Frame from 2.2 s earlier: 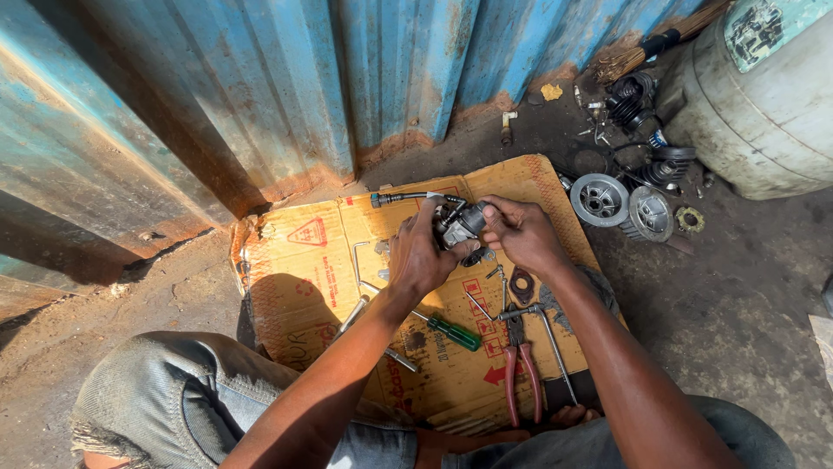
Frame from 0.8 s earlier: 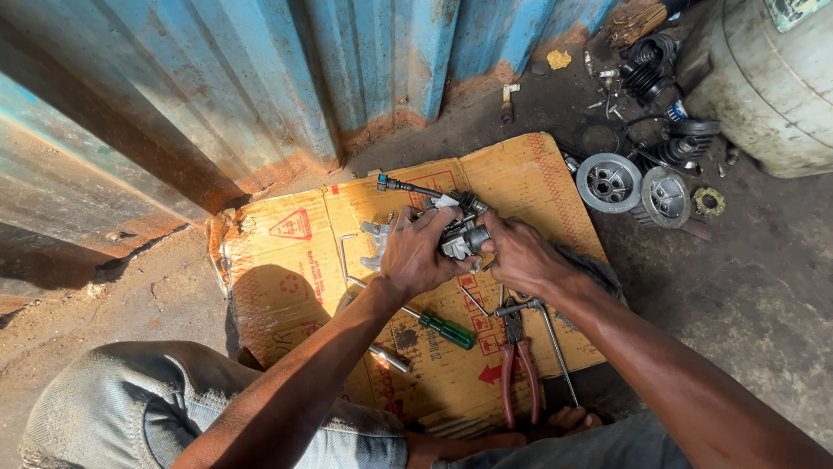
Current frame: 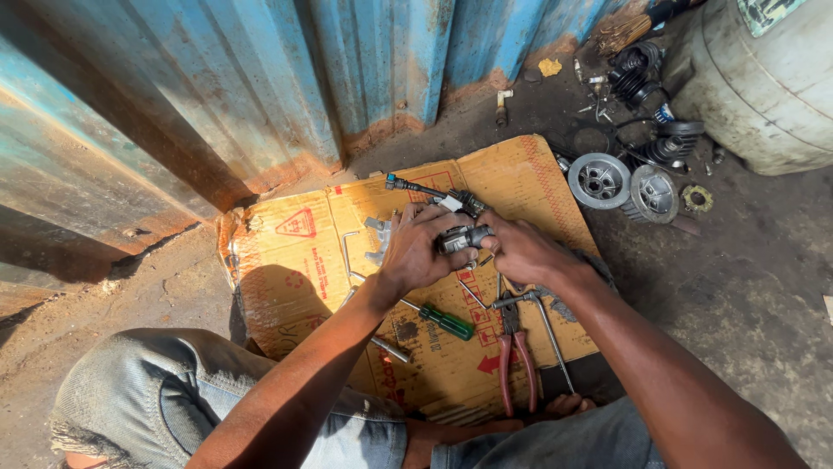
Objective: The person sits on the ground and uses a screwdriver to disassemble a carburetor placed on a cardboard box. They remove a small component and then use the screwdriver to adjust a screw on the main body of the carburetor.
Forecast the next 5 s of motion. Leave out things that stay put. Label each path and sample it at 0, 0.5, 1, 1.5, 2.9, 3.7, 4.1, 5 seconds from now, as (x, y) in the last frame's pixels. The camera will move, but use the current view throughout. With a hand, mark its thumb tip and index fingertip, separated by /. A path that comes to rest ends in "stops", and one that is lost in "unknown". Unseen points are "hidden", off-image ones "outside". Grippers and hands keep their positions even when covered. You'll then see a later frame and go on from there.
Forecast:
metal carburetor body with hose: (454, 238) (427, 246) (424, 254) stops
left hand: (475, 260)/(468, 222) (428, 257)/(428, 232) (431, 270)/(423, 249) (425, 273)/(425, 248) stops
right hand: (506, 255)/(489, 233) (494, 264)/(494, 254) (486, 256)/(477, 239) (477, 244)/(472, 239) (437, 262)/(432, 249) stops

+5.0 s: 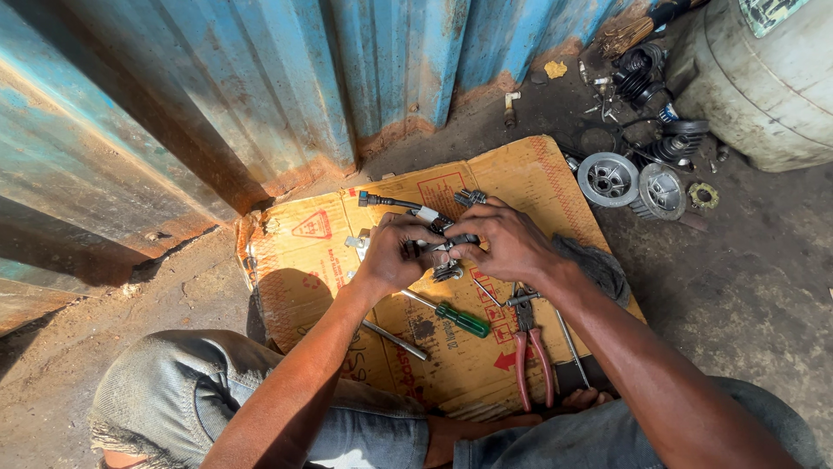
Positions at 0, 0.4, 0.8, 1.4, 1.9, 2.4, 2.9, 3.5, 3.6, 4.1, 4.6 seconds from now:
metal carburetor body with hose: (441, 248) (440, 250) (441, 251) (444, 254) (446, 251) (442, 244) (423, 238) stops
left hand: (446, 260)/(441, 241) (445, 262)/(439, 242) (448, 263)/(444, 242) (448, 264)/(445, 243) (451, 264)/(445, 240) (443, 258)/(430, 248) (415, 235)/(402, 230) stops
right hand: (456, 257)/(451, 238) (457, 262)/(449, 242) (453, 256)/(455, 244) (455, 258)/(454, 245) (479, 224)/(477, 211) (488, 254)/(491, 239) (470, 245)/(459, 228) (450, 257)/(450, 248) (449, 259)/(450, 254) (461, 229)/(456, 226) (448, 240)/(449, 235)

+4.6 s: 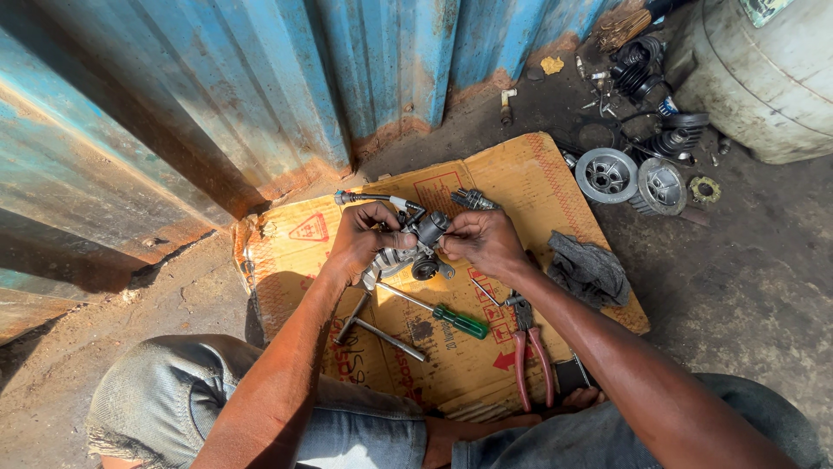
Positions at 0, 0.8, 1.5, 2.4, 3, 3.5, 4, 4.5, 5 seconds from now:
metal carburetor body with hose: (420, 242) (419, 242) (421, 244) (339, 213) (331, 211) (410, 250) (426, 258) stops
green-handled screwdriver: (440, 313) (440, 313) (440, 313) (436, 303) (471, 266) stops
silver L-shaped hex key: hidden hidden hidden (356, 262) (423, 252) (483, 244) (453, 238) stops
left hand: (412, 243)/(396, 232) (412, 244)/(396, 233) (413, 245)/(397, 235) (328, 202)/(303, 203) (321, 204)/(288, 209) (407, 255)/(378, 244) (428, 268)/(433, 245) stops
right hand: (443, 242)/(444, 236) (442, 251)/(445, 241) (446, 249)/(454, 249) (445, 314)/(440, 292) (387, 249)/(353, 232) (491, 238)/(490, 219) (473, 224)/(469, 212) (477, 224)/(466, 218) (469, 223)/(466, 215)

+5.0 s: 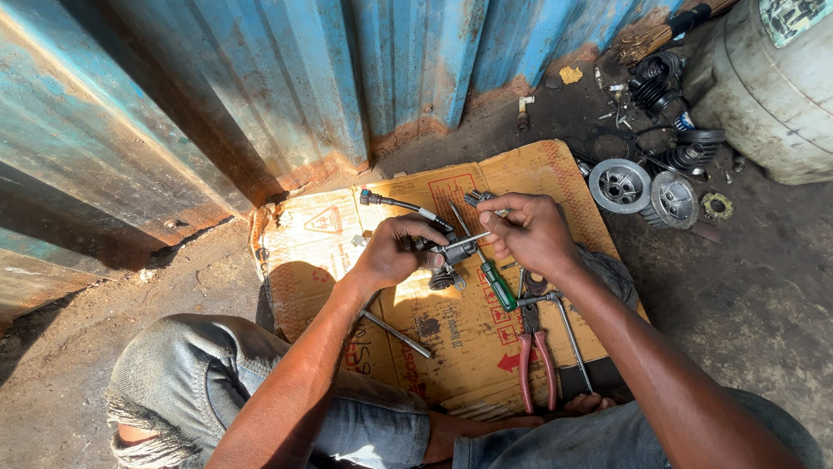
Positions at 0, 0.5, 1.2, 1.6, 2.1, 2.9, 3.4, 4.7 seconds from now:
left hand: (440, 263)/(446, 246) (441, 261)/(447, 245) (439, 262)/(445, 245) (440, 261)/(447, 246) (440, 262)/(446, 247) (440, 262)/(445, 244) (442, 260)/(446, 245) (430, 241)/(432, 225)
right hand: (486, 222)/(482, 214) (482, 231)/(490, 235) (485, 215)/(481, 223) (472, 235)/(476, 236) (483, 234)/(491, 242) (489, 219)/(481, 227) (475, 224)/(490, 233) (484, 221)/(488, 220)

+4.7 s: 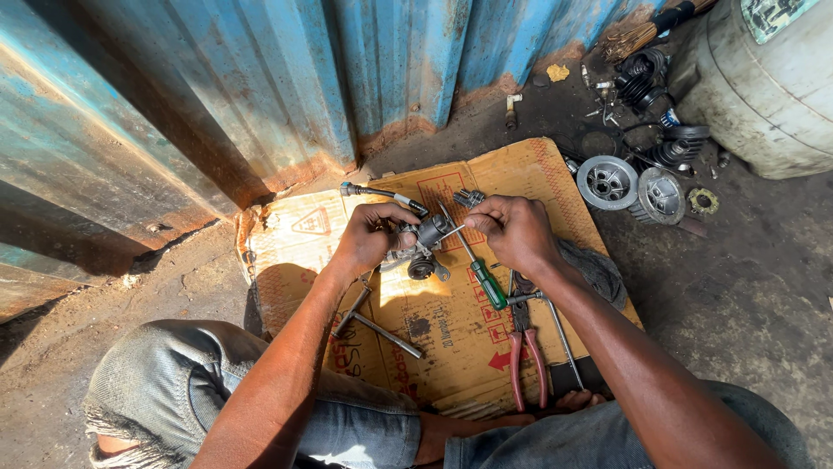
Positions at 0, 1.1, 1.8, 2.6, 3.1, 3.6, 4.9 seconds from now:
right hand: (468, 220)/(473, 219) (468, 231)/(467, 228) (485, 225)/(482, 216) (484, 225)/(473, 216) (478, 228)/(473, 219) (484, 210)/(473, 216) (474, 205)/(473, 223)

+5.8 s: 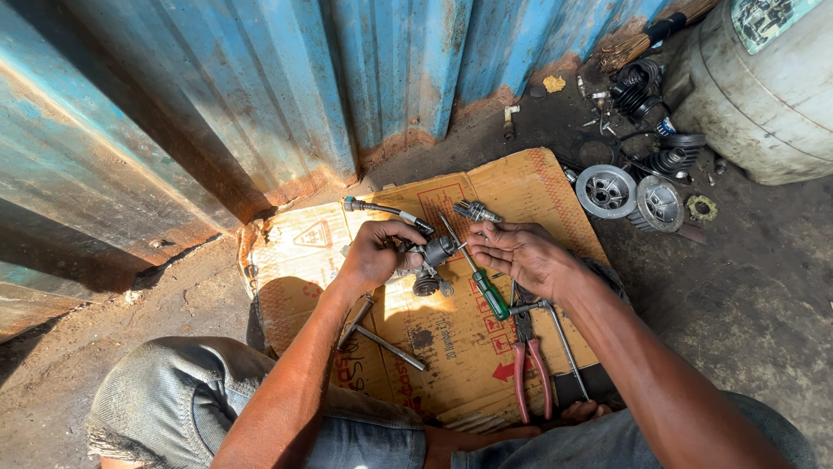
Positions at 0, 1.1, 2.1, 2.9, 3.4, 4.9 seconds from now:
silver L-shaped hex key: (463, 245) (471, 247) (463, 248) (463, 239) (474, 261) (446, 250)
right hand: (486, 224)/(476, 233) (478, 227)/(476, 238) (484, 226)/(472, 235) (468, 225)/(463, 231) (464, 232)/(465, 242) (451, 252)/(450, 249)

